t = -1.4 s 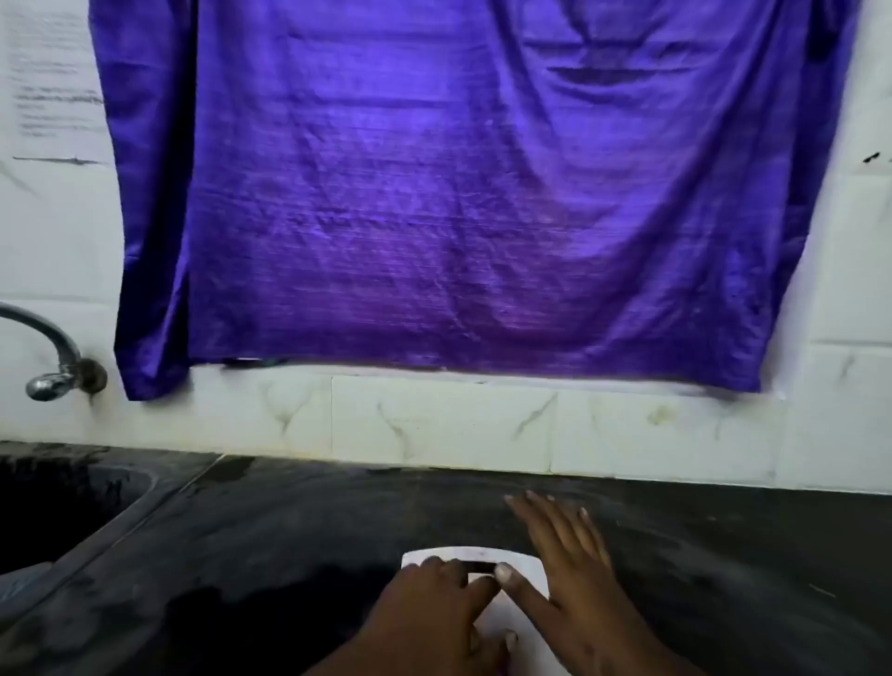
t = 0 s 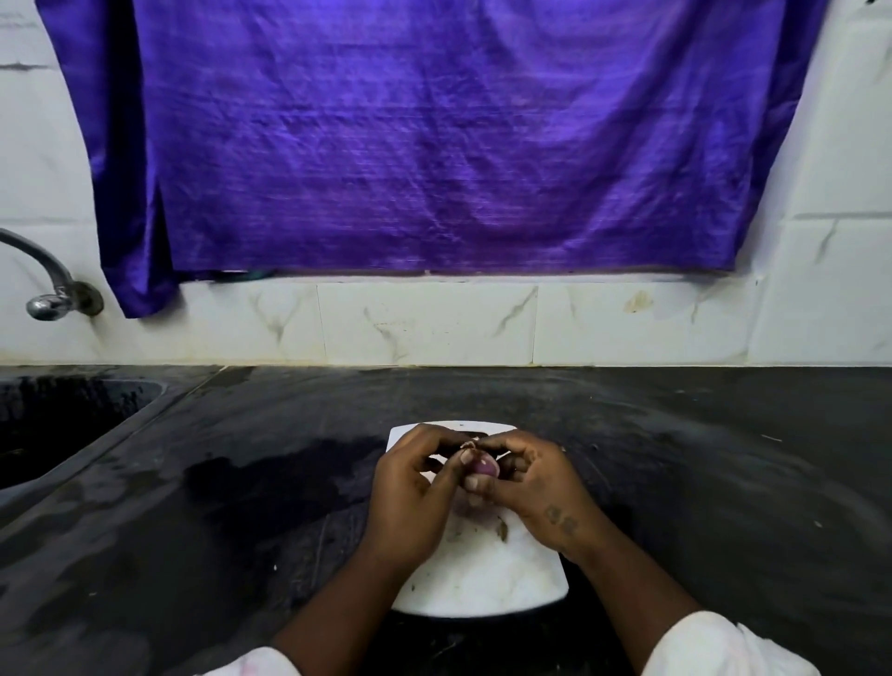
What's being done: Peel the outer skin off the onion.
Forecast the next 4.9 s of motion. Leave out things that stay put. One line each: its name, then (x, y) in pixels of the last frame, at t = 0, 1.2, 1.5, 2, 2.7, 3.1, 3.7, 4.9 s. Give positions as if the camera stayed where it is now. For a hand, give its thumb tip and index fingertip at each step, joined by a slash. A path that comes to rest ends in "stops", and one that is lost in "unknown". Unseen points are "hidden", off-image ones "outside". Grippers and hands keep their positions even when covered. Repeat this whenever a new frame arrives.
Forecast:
small red onion: (482, 466) (480, 447) (490, 453) (490, 455) (494, 456) (491, 461) (499, 440) (467, 463)
left hand: (464, 448)/(475, 450) (456, 443)/(462, 431) (472, 460)/(478, 447) (458, 458)/(465, 456) (466, 461)/(465, 452) (459, 461)/(466, 465) (438, 459)/(443, 463) (447, 447)/(451, 441)
right hand: (467, 485)/(467, 451) (475, 461)/(477, 429) (486, 465)/(480, 429) (488, 464)/(477, 434) (489, 470)/(477, 435) (489, 469)/(477, 440) (495, 448)/(497, 415) (472, 473)/(472, 446)

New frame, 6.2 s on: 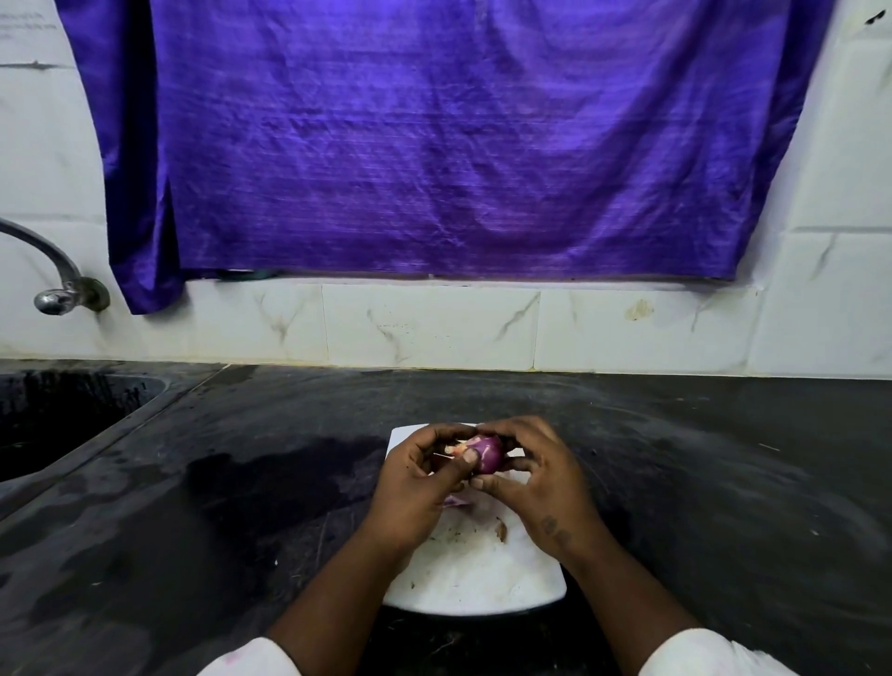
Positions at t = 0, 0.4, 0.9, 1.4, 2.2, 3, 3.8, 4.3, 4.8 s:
left hand: (472, 455)/(472, 435) (467, 460)/(472, 461) (470, 462)/(467, 419) (469, 462)/(466, 417) (465, 467)/(467, 417) (470, 471)/(463, 392) (463, 452)/(452, 399) (459, 445)/(449, 398) (452, 448)/(454, 417)
right hand: (469, 484)/(478, 431) (472, 482)/(482, 428) (474, 484)/(480, 426) (477, 484)/(481, 425) (476, 492)/(477, 432) (478, 489)/(478, 433) (471, 474)/(475, 434) (480, 458)/(479, 427) (480, 464)/(486, 428)

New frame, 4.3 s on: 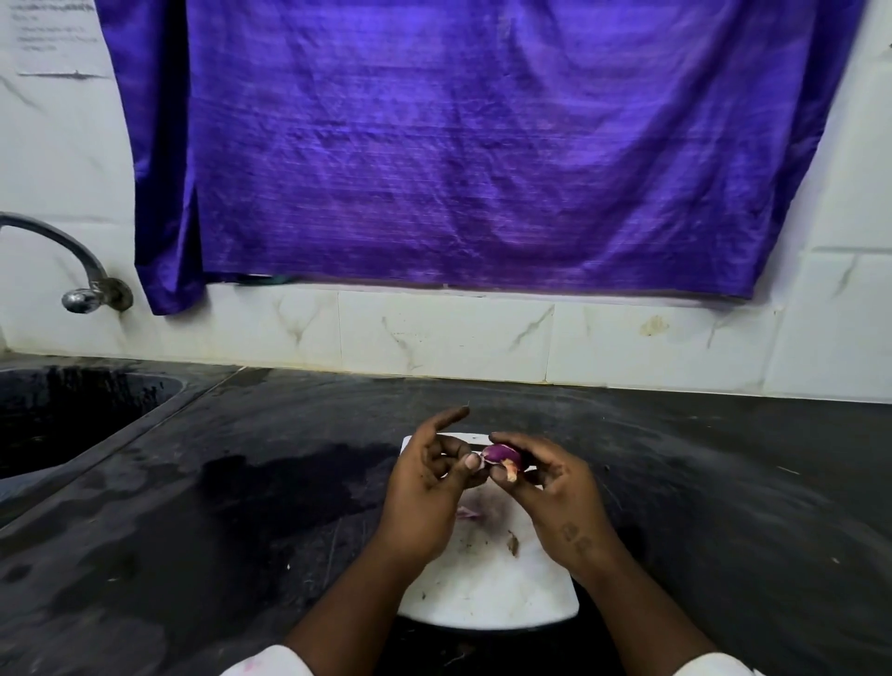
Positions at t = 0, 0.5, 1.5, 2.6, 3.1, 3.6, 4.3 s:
left hand: (473, 456)/(464, 408) (467, 459)/(469, 427) (471, 455)/(465, 405) (477, 455)/(475, 424) (471, 461)/(472, 427) stops

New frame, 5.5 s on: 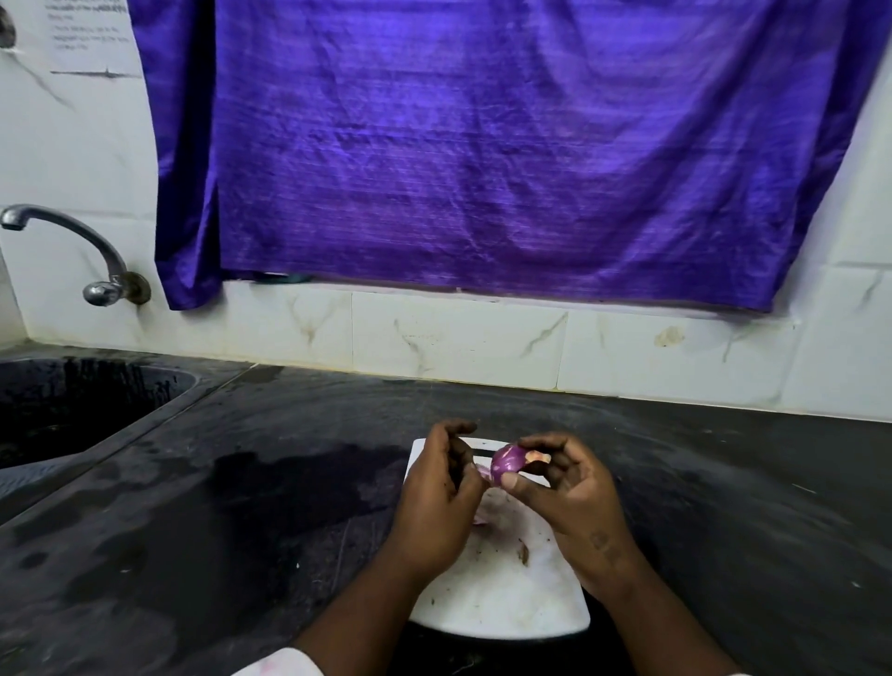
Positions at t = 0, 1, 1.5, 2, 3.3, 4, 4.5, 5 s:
left hand: (474, 466)/(478, 427) (491, 473)/(490, 430) (492, 470)/(488, 425) (477, 463)/(476, 424) (498, 467)/(485, 432) (480, 473)/(483, 434) (486, 466)/(484, 430) (490, 474)/(482, 434)
right hand: (506, 486)/(521, 448) (510, 486)/(515, 446) (510, 485)/(514, 449) (506, 492)/(512, 452) (506, 483)/(501, 450) (507, 487)/(501, 453) (508, 486)/(503, 454) (501, 486)/(495, 456)

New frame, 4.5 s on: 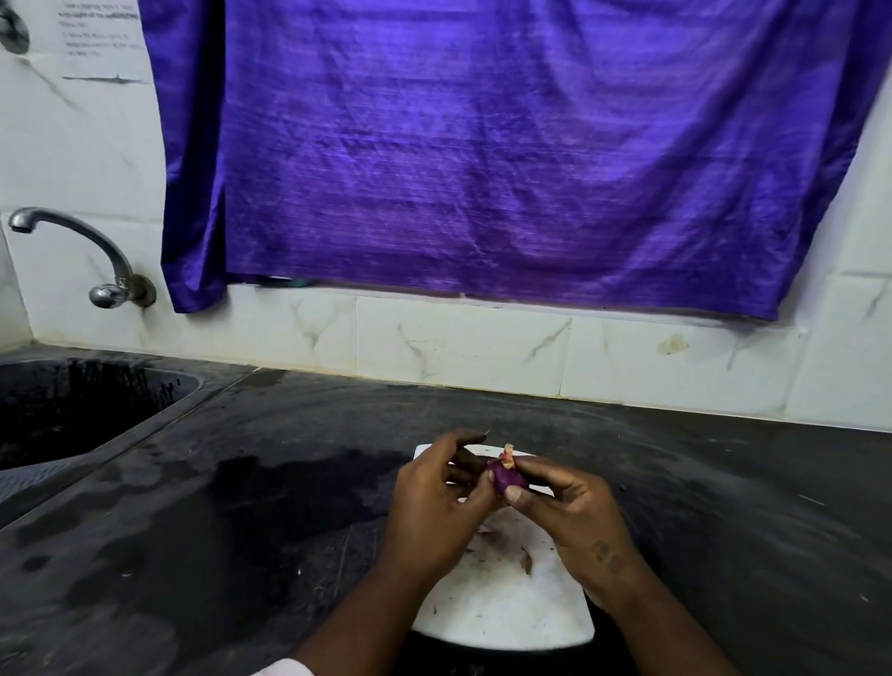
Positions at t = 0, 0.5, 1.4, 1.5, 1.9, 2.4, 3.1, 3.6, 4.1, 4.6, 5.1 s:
small red onion: (507, 477) (501, 479) (501, 472) (518, 462) (516, 457) (506, 470) (502, 476) (515, 463) (511, 464) (511, 469) (517, 467)
left hand: (490, 473)/(488, 437) (494, 481)/(486, 441) (471, 469)/(474, 439) (442, 460)/(444, 431) (448, 478)/(466, 455) (496, 468)/(494, 433) (480, 460)/(486, 412) (439, 465)/(457, 445) (505, 476)/(506, 448) (476, 468)/(487, 463) (478, 460)/(489, 439)
right hand: (512, 494)/(507, 461) (505, 494)/(499, 464) (514, 485)/(509, 451) (529, 472)/(526, 437) (532, 466)/(524, 442) (516, 473)/(513, 439) (498, 501)/(505, 455) (513, 482)/(524, 442) (507, 483)/(519, 451) (502, 487)/(519, 460) (517, 478)/(526, 455)

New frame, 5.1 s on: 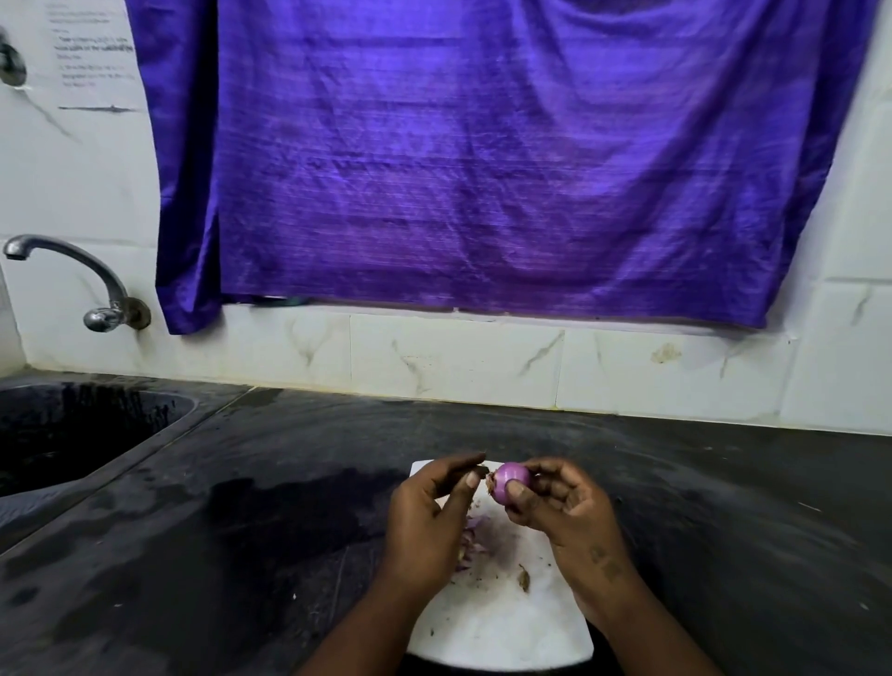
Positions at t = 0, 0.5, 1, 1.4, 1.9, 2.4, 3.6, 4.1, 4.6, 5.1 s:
left hand: (472, 476)/(482, 454) (482, 491)/(488, 458) (486, 486)/(475, 439) (479, 480)/(471, 443) (489, 495)/(481, 445) (501, 495)/(489, 448) (489, 497)/(489, 449) (485, 498)/(493, 451) (465, 474)/(476, 448) (493, 496)/(499, 474)

